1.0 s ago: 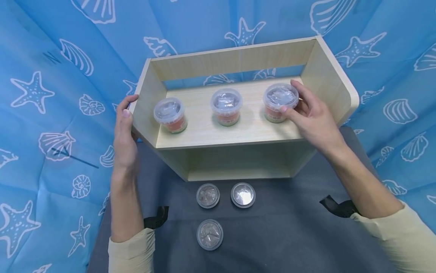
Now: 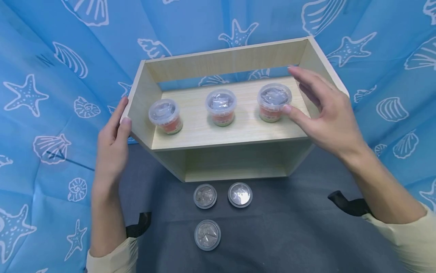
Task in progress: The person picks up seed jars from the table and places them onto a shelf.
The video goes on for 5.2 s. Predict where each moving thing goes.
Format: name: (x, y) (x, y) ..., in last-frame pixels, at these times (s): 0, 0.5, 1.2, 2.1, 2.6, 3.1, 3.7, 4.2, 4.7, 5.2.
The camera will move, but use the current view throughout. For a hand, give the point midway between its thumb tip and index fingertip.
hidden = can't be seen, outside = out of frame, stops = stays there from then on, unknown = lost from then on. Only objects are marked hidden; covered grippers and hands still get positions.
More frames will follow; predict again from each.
left hand: (132, 107) (128, 133) (150, 168) (191, 203) (202, 215) (212, 224) (216, 232) (218, 234) (218, 236) (218, 231)
right hand: (292, 91) (316, 84) (334, 84) (341, 82) stops

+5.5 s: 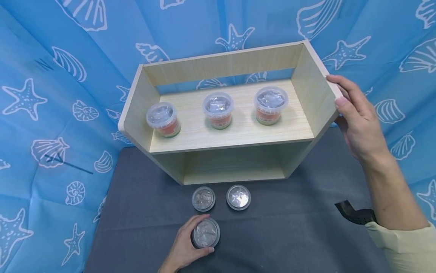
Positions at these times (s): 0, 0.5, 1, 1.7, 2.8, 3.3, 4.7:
clear plastic seed jar with lid: (206, 233) (204, 226) (201, 216) (198, 197) (196, 176) stops
left hand: (216, 231) (213, 225) (209, 213) (207, 196) (203, 173) stops

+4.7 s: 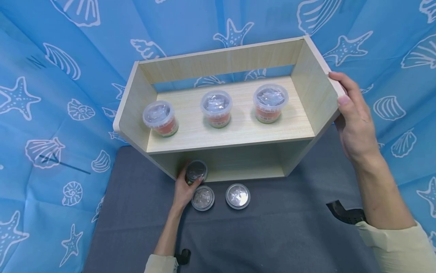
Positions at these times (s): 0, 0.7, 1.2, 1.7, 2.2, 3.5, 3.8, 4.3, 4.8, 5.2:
clear plastic seed jar with lid: (202, 198) (202, 198) (202, 198) (202, 198) (202, 198) (203, 198) (203, 199) (202, 197) (207, 193) (211, 186)
left hand: (200, 169) (197, 174) (195, 184) (198, 194) (202, 198) (209, 197) (208, 198) (207, 196) (212, 190) (216, 185)

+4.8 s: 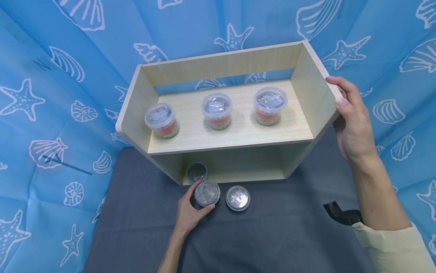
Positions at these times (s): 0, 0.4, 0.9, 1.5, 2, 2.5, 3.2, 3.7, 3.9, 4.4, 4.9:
clear plastic seed jar with lid: (207, 194) (211, 187) (219, 179) (226, 172) (229, 169) stops
left hand: (212, 192) (216, 186) (224, 177) (230, 169) (234, 166) (235, 167) (233, 168) (232, 168) (229, 169) (228, 175) (226, 181)

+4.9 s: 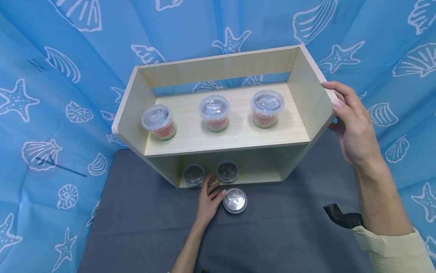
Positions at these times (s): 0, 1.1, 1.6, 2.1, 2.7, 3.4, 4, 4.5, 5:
clear plastic seed jar with lid: (235, 201) (235, 201) (237, 200) (248, 197) (256, 186) (261, 178) (264, 172) stops
left hand: (223, 183) (236, 201) (240, 199) (252, 196) (259, 185) (265, 176) (266, 170) stops

